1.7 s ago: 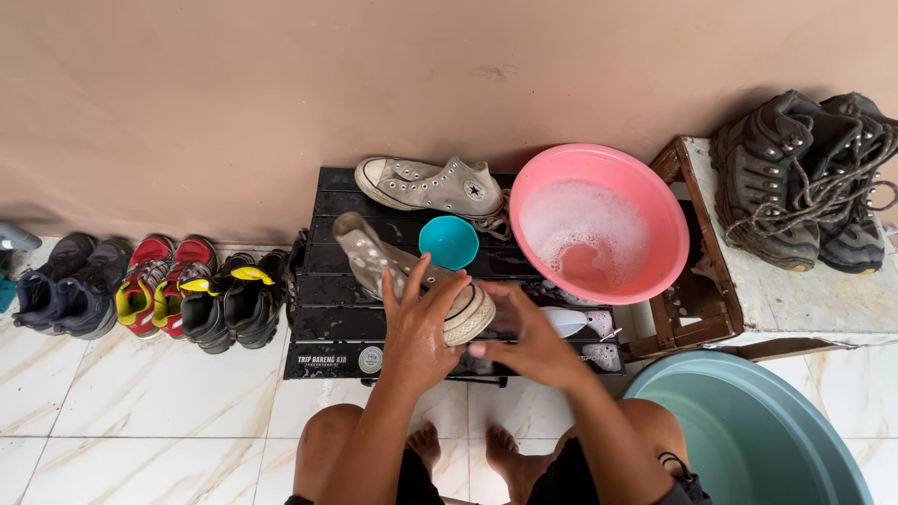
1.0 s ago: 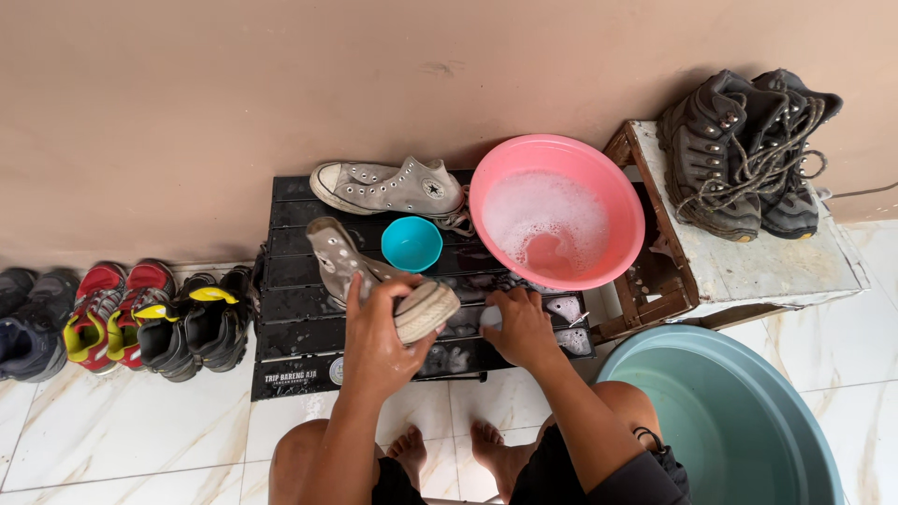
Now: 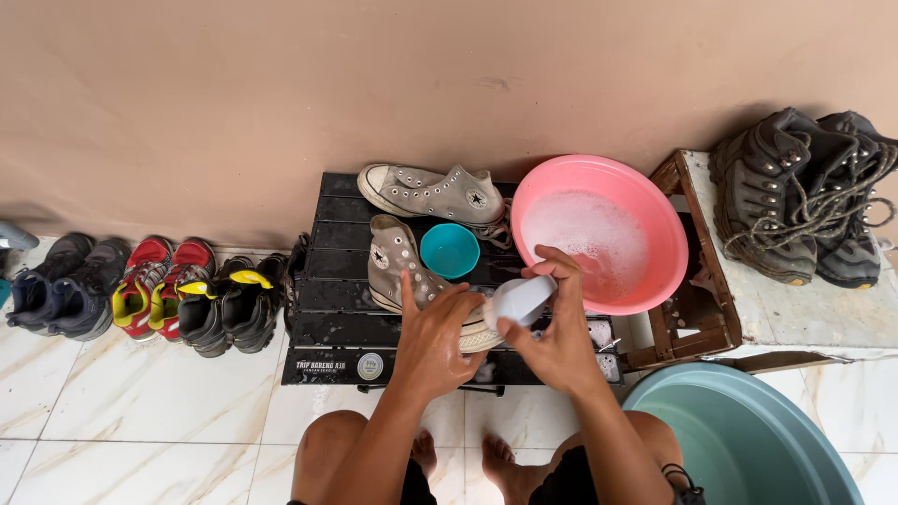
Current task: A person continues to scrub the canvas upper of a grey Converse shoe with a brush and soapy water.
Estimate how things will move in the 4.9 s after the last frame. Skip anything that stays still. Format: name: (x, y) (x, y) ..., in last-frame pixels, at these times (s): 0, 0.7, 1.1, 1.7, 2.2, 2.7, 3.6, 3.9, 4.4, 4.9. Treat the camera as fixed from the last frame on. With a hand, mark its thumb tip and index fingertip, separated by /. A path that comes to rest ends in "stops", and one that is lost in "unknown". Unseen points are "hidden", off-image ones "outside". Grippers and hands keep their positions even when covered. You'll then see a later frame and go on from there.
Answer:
white scrub brush: (518, 302) (511, 338) (511, 328) (492, 346) (505, 331) (523, 317) (511, 334) (528, 308) (524, 326) (510, 335)
left hand: (486, 340)/(485, 304) (503, 346)/(493, 305) (486, 348)/(496, 306) (501, 336)/(496, 301) (500, 341)/(498, 307) (482, 349)/(492, 301) (493, 342)/(492, 302) (482, 348)/(493, 303) (494, 341)/(493, 300) (504, 353)/(492, 297)
right hand: (499, 321)/(535, 269) (478, 354)/(518, 309) (490, 335)/(513, 297) (463, 371)/(470, 341) (481, 354)/(492, 319) (507, 323)/(519, 300) (494, 341)/(513, 314) (509, 314)/(530, 288) (496, 343)/(516, 308) (478, 362)/(497, 328)

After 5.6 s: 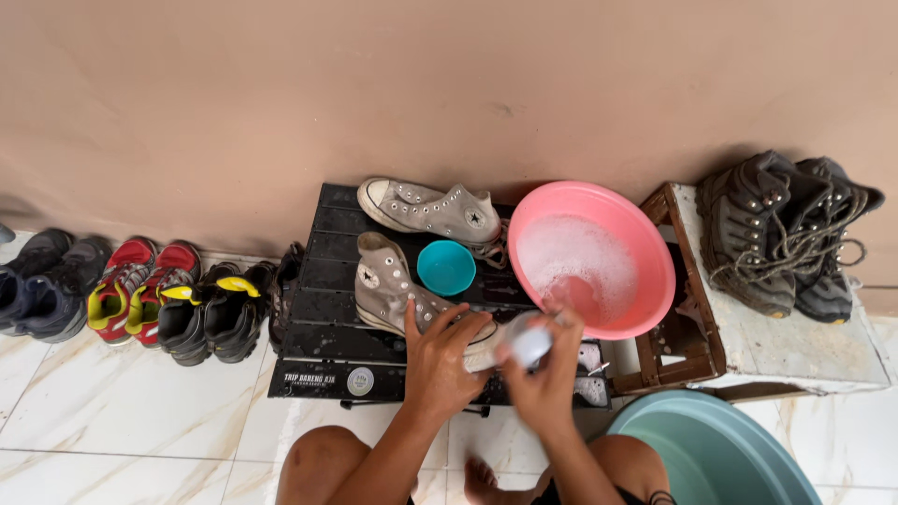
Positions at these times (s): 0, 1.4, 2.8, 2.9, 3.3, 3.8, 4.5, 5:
white scrub brush: (526, 342) (508, 359) (529, 340) (504, 363) (526, 327) (527, 335) (493, 369) (499, 367)
right hand: (505, 350)/(527, 323) (475, 376)/(493, 356) (507, 345)/(524, 322) (469, 381)/(489, 359) (507, 324)/(525, 305) (504, 339)/(526, 317) (461, 388)/(470, 369) (468, 381)/(475, 360)

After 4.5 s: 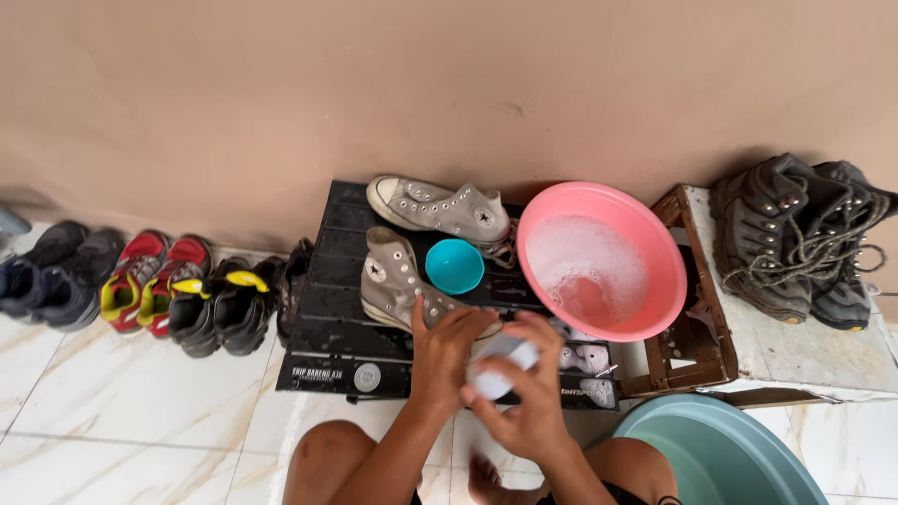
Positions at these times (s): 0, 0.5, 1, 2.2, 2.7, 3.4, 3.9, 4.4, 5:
grey Converse high-top sneaker: (420, 299) (421, 300) (419, 298) (428, 300) (431, 301) (429, 299) (447, 303) (462, 318) (450, 319)
white scrub brush: (501, 368) (507, 366) (526, 350) (537, 337) (538, 335) (498, 372) (541, 335) (542, 343) (522, 357)
left hand: (498, 351)/(497, 323) (501, 356)/(499, 323) (510, 362)/(494, 313) (503, 357)/(500, 320) (501, 366)/(503, 317) (493, 352)/(501, 316) (497, 358)/(495, 322) (512, 403)/(512, 341) (489, 404)/(482, 341)
right hand: (468, 386)/(477, 367) (475, 379)/(483, 359) (494, 365)/(522, 337) (517, 339)/(541, 311) (521, 330)/(540, 309) (464, 390)/(474, 375) (539, 341)/(550, 311) (530, 339)/(549, 319) (507, 362)/(523, 337)

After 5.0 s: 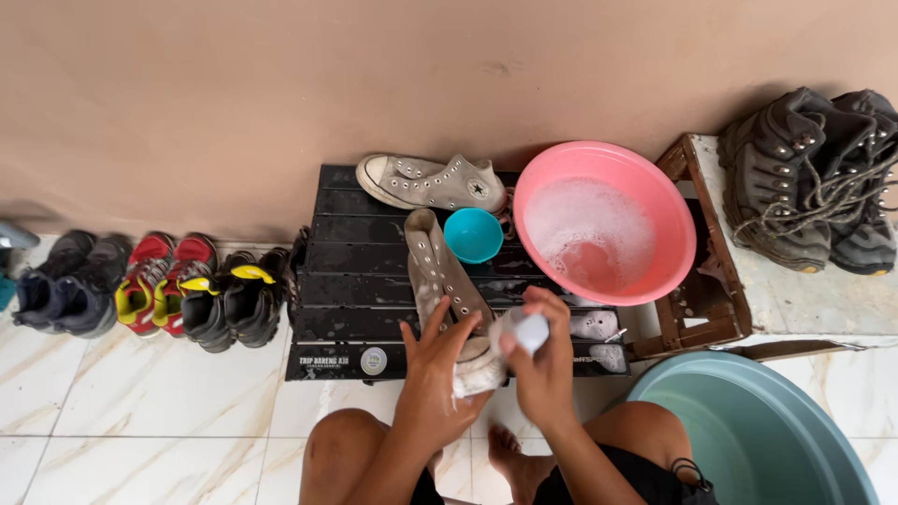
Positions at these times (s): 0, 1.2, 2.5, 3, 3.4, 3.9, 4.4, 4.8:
grey Converse high-top sneaker: (448, 297) (440, 284) stops
white scrub brush: (522, 332) (512, 317) (510, 321) (512, 307) (514, 330) stops
left hand: (491, 381)/(480, 318) (481, 361)/(482, 314) (476, 363)/(480, 309) (473, 363)/(481, 307) (472, 359)/(476, 304) (476, 359)/(478, 305) stops
right hand: (506, 339)/(522, 312) (502, 315)/(514, 300) (494, 328)/(506, 301) (501, 324)/(511, 301) (501, 338)/(513, 318) (499, 334)/(508, 308) (491, 351)/(508, 319) (491, 336)/(504, 310)

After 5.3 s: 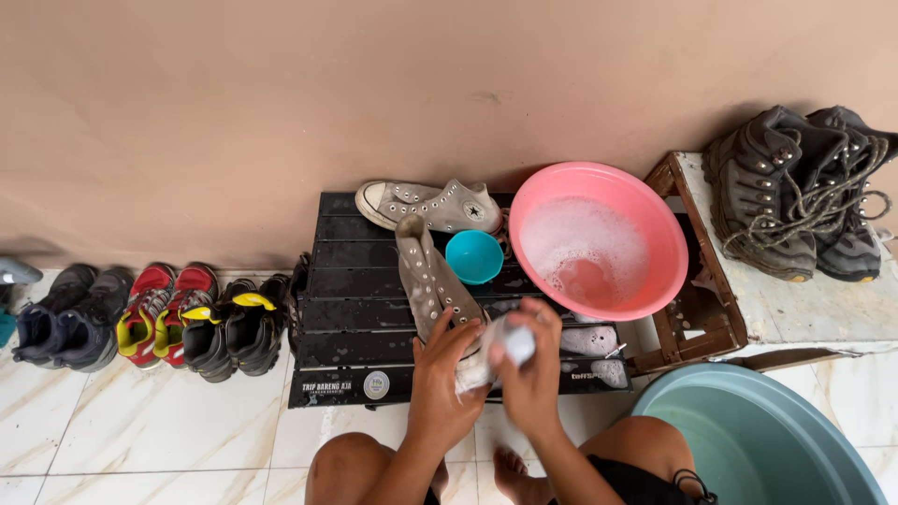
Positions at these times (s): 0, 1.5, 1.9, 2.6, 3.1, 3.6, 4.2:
white scrub brush: (511, 342) (509, 328) (497, 362) (515, 333) (518, 333) (513, 342) (519, 344)
right hand: (496, 348)/(508, 320) (497, 328)/(509, 305) (474, 383)/(485, 350) (498, 335)/(512, 313) (502, 334)/(521, 308) (501, 346)/(509, 320) (506, 346)/(518, 327)

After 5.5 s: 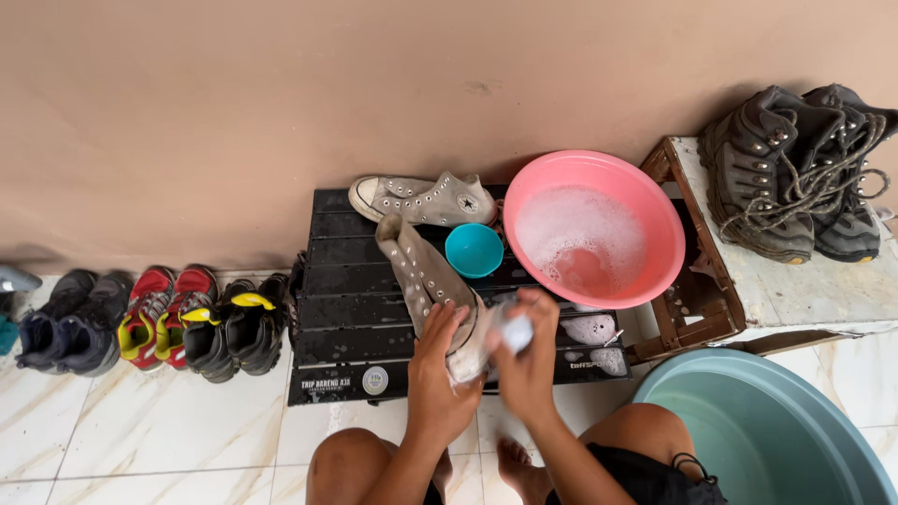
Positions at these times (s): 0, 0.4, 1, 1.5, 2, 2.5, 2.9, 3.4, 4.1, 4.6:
white scrub brush: (511, 332) (502, 349) (506, 324) (510, 325) (507, 332) (515, 326) (487, 364) (490, 371) (507, 333) (510, 328)
left hand: (479, 368)/(466, 309) (475, 374)/(472, 317) (473, 366)/(465, 315) (477, 378)/(480, 325) (476, 389)/(485, 327) (486, 366)/(471, 319) (490, 368)/(468, 319) (481, 366)/(469, 320) (474, 380)/(476, 324) (478, 382)/(477, 327)
right hand: (493, 335)/(507, 315) (479, 367)/(496, 334) (492, 326)/(506, 312) (491, 325)/(516, 293) (488, 329)/(508, 310) (500, 331)/(516, 312) (467, 393)/(488, 361) (460, 405)/(484, 380) (490, 341)/(510, 315) (493, 327)/(511, 305)

